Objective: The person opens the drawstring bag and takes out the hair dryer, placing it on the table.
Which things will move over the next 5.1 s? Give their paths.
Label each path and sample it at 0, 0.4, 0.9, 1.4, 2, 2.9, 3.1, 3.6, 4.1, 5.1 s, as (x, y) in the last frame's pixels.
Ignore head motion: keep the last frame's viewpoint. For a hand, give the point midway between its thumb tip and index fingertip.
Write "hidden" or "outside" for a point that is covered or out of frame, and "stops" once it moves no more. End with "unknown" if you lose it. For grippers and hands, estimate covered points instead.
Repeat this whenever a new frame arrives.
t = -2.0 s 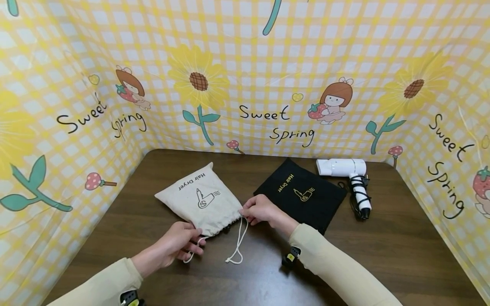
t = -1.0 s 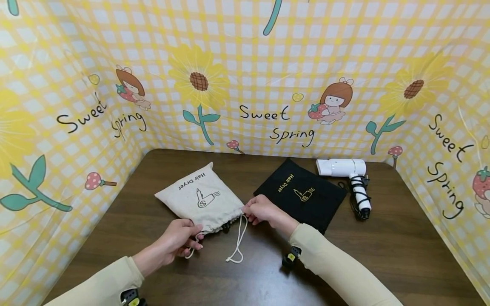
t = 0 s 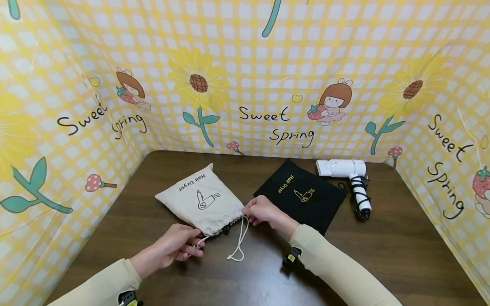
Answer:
left hand: (195, 232) (197, 231) (194, 231) (190, 231) (187, 231) (185, 229) (189, 228) (201, 233) (198, 228) (201, 225)

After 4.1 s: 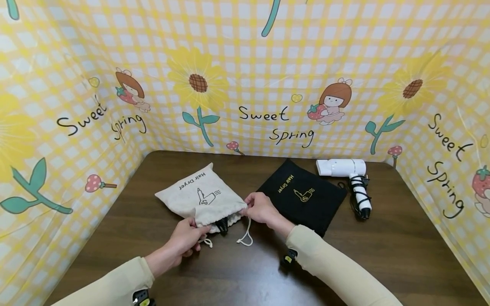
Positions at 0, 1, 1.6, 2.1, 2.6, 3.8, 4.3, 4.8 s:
left hand: (198, 228) (201, 225) (191, 229) (195, 225) (187, 226) (186, 236) (202, 240) unknown
right hand: (234, 209) (234, 209) (240, 206) (236, 207) (240, 206) (241, 206) (239, 216) (228, 228)

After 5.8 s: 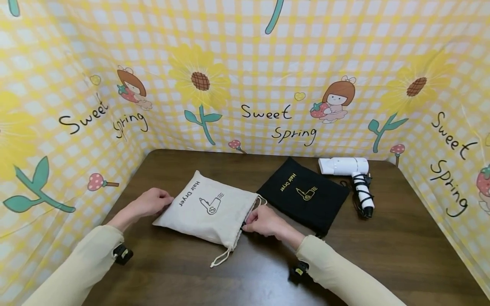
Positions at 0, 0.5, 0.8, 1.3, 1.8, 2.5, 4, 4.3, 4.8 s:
dark hair dryer: (244, 225) (244, 225) (245, 225) (246, 224) (248, 224) (249, 223) (250, 220) stops

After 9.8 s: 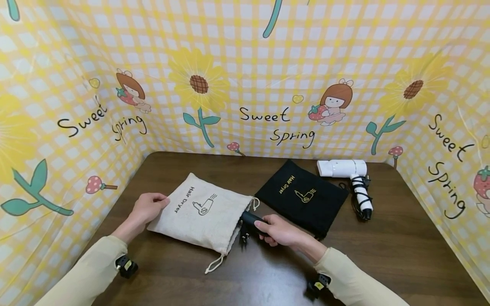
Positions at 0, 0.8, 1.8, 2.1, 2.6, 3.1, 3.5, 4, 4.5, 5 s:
right hand: (248, 224) (251, 225) (256, 227) (256, 227) (258, 228) (260, 228) (262, 228) stops

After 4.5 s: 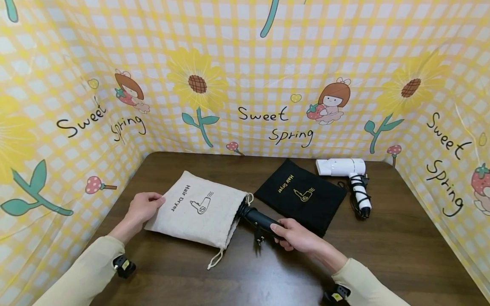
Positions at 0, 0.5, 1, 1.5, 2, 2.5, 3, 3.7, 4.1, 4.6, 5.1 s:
beige drawstring bag: (198, 209) (198, 208) (198, 208) (197, 207) (196, 206) (195, 205) (193, 205) (192, 205) (192, 205) (189, 206) (186, 207)
dark hair dryer: (252, 215) (251, 214) (251, 213) (251, 211) (250, 210) (251, 206) (251, 203) (251, 201) stops
left hand: (158, 198) (157, 199) (156, 200) (155, 201) (153, 201) (153, 202) (151, 202) (151, 201) (150, 201) (146, 201) (144, 202)
right hand: (263, 228) (264, 227) (265, 227) (265, 226) (266, 226) (267, 225) (268, 222) (269, 220) stops

